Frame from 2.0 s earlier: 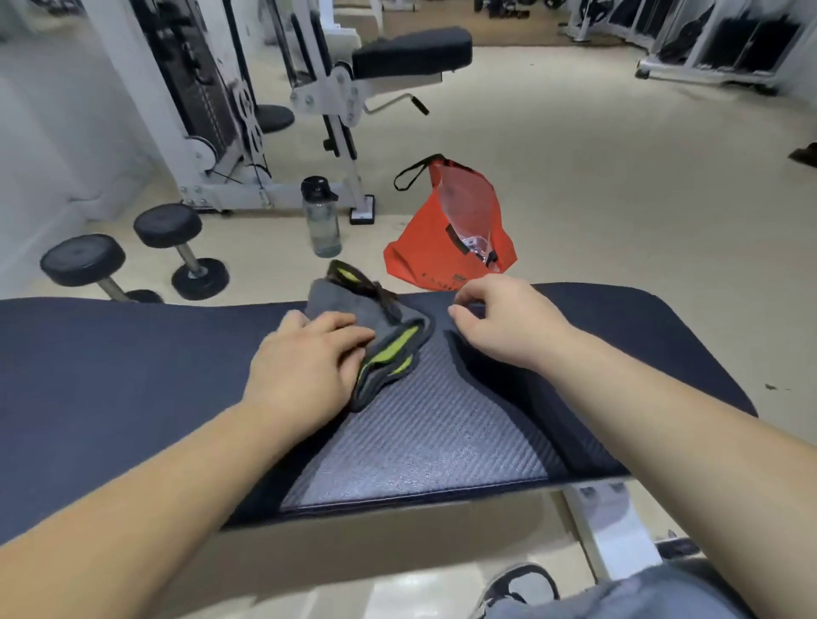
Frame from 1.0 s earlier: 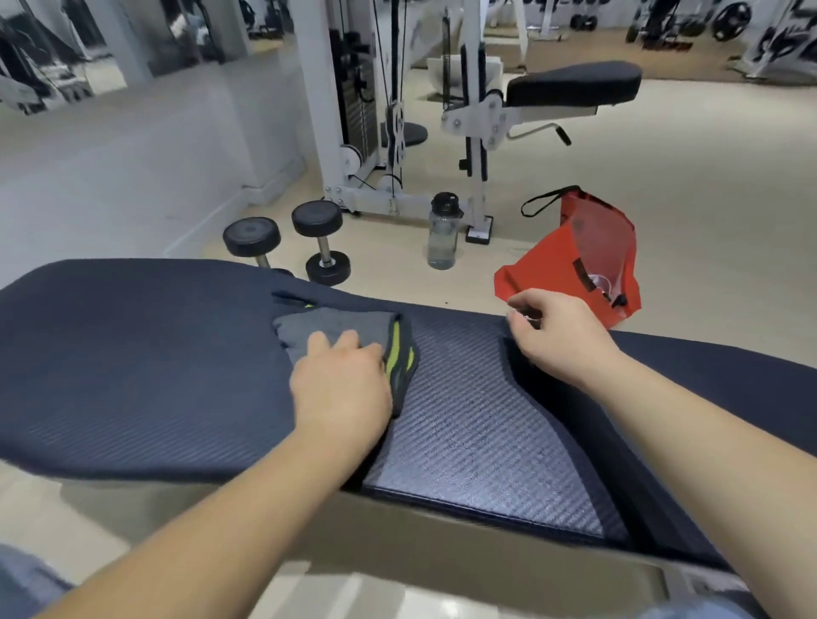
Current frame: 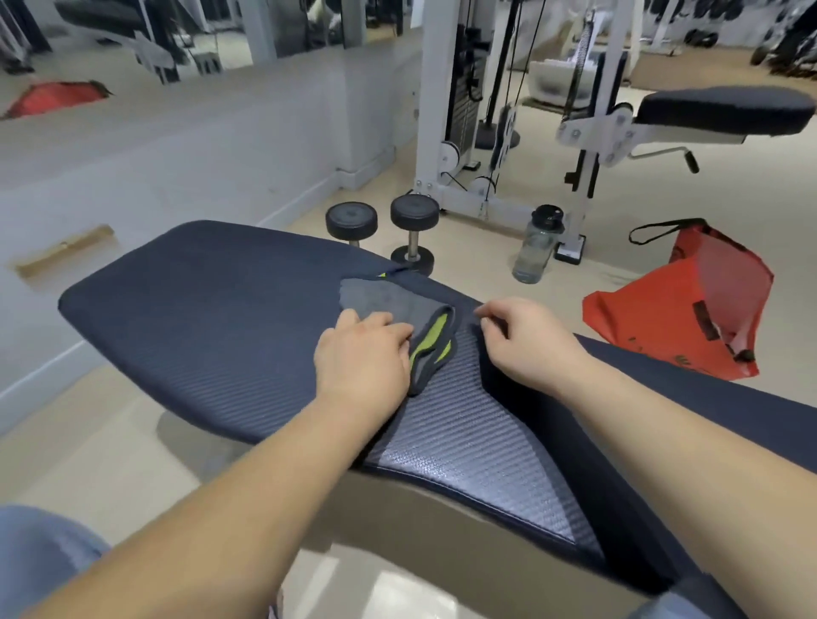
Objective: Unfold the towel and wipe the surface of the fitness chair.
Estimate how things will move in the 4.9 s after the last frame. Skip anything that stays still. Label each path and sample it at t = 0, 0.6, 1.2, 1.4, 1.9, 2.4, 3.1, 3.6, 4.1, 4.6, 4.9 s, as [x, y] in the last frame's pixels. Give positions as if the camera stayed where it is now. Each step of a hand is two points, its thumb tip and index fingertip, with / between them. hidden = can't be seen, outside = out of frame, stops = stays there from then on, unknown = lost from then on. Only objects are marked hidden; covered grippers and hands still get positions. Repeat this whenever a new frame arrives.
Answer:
gray and green towel: [398, 322] [249, 368] [428, 332] [375, 268] [311, 260] [238, 246] [150, 318] [235, 320] [306, 408] [232, 400] [214, 361]
left hand: [402, 339]/[405, 337] [264, 390]/[272, 385] [430, 347]/[443, 343] [374, 273]/[380, 278] [318, 273]/[330, 273] [237, 256]/[259, 254] [121, 345]/[154, 334] [214, 336]/[238, 325] [286, 448]/[320, 428] [243, 422]/[261, 408] [231, 386]/[251, 373]
right hand: [488, 322]/[474, 321] [388, 352]/[389, 342] [471, 299]/[467, 295] [456, 301]/[454, 302] [385, 286]/[386, 283] [273, 265]/[285, 269] [209, 295]/[219, 312] [283, 317]/[298, 337] [309, 326]/[328, 350] [282, 343]/[302, 364] [282, 348]/[287, 350]

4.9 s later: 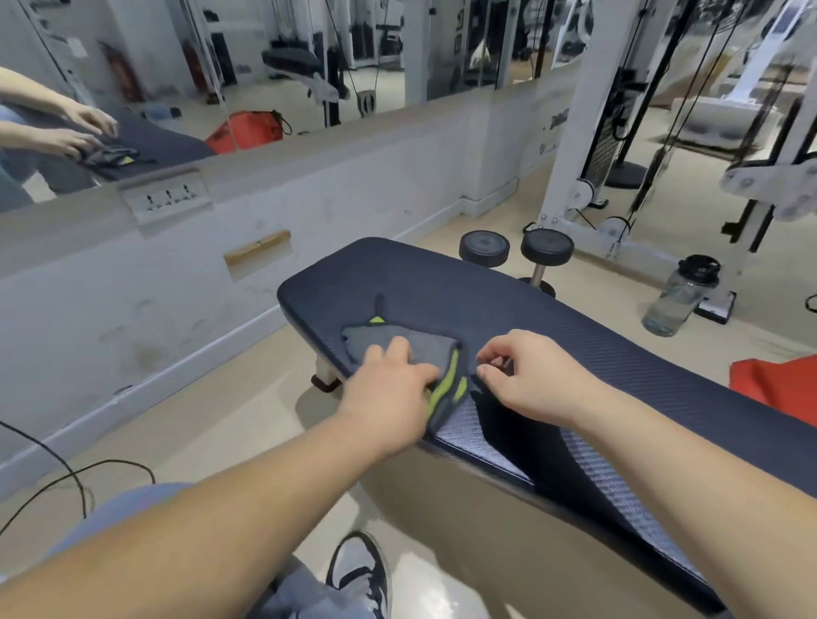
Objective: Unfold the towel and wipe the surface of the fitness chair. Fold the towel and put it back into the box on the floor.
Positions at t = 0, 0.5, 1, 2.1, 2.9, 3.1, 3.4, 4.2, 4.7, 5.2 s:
gray and green towel: [411, 364] [452, 392] [401, 350] [502, 330] [437, 336] [392, 322] [264, 217] [351, 241] [325, 253] [456, 253]
left hand: [426, 389]/[437, 381] [445, 432]/[476, 411] [410, 283]/[412, 299] [437, 373]/[493, 306] [428, 306]/[436, 307] [378, 282]/[382, 293] [274, 214]/[271, 201] [344, 247]/[350, 244] [315, 263]/[328, 252] [463, 252]/[473, 254]
right hand: [478, 365]/[477, 367] [479, 372]/[471, 379] [444, 326]/[440, 337] [508, 299]/[481, 304] [453, 286]/[454, 266] [419, 285]/[416, 260] [370, 278]/[387, 262] [375, 313]/[384, 269] [370, 310]/[381, 261] [454, 293]/[475, 278]

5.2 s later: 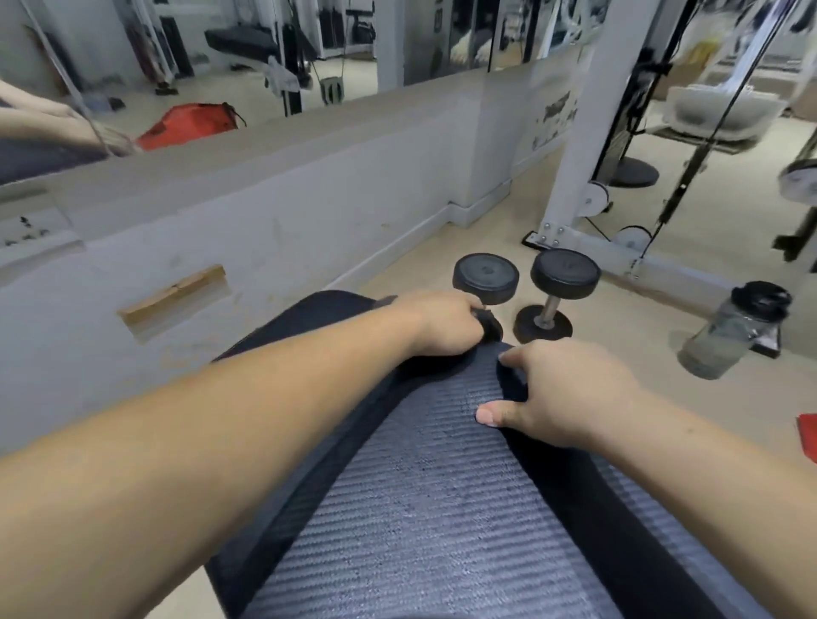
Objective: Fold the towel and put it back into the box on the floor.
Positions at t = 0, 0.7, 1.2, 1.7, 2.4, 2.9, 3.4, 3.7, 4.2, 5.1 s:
gray and green towel: [460, 319] [465, 330] [404, 306] [679, 448] outside [759, 485] outside outside outside hidden
left hand: [473, 321]/[485, 317] [513, 345]/[515, 348] [416, 309]/[427, 307] [680, 479]/[731, 442] outside outside/[810, 517] outside outside outside unknown
right hand: [467, 416]/[497, 371] [471, 412]/[512, 373] [596, 406]/[587, 384] [814, 558]/[797, 540] outside outside outside outside unknown

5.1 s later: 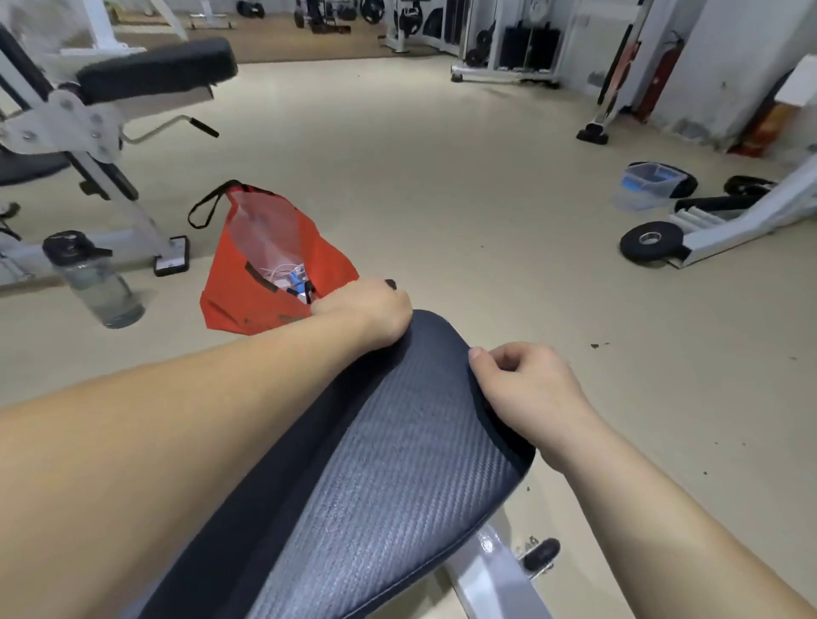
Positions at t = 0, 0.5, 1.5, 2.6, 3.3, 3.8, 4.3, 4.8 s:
gray and green towel: [380, 291] [487, 377] outside hidden hidden hidden hidden hidden
left hand: [389, 294]/[383, 313] [557, 437]/[543, 436] outside unknown
right hand: [477, 348]/[475, 373] [555, 338]/[538, 385] outside unknown

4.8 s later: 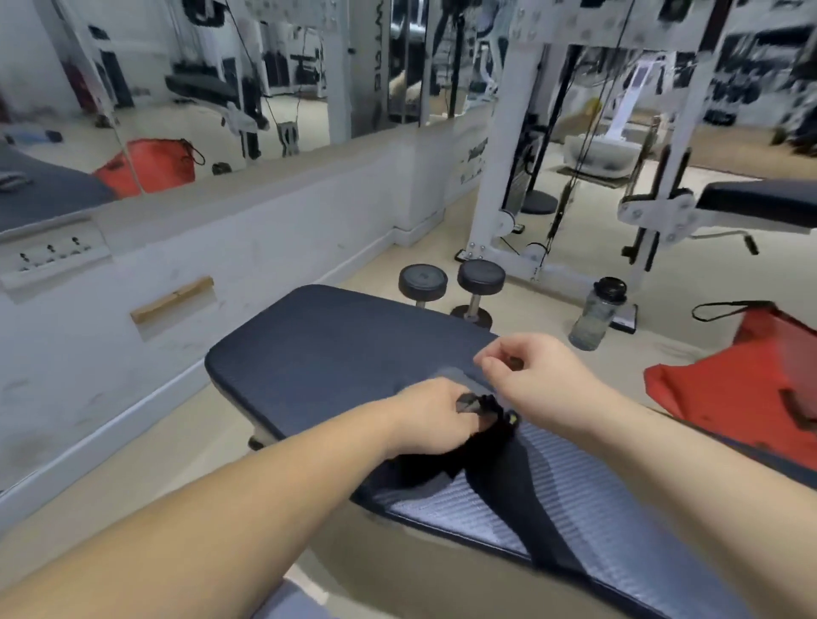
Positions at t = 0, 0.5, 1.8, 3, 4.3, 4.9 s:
gray and green towel: [470, 408] [687, 423] hidden hidden outside outside
left hand: [488, 413]/[464, 428] [685, 354]/[704, 382] unknown
right hand: [488, 358]/[477, 372] [722, 439]/[679, 406] unknown

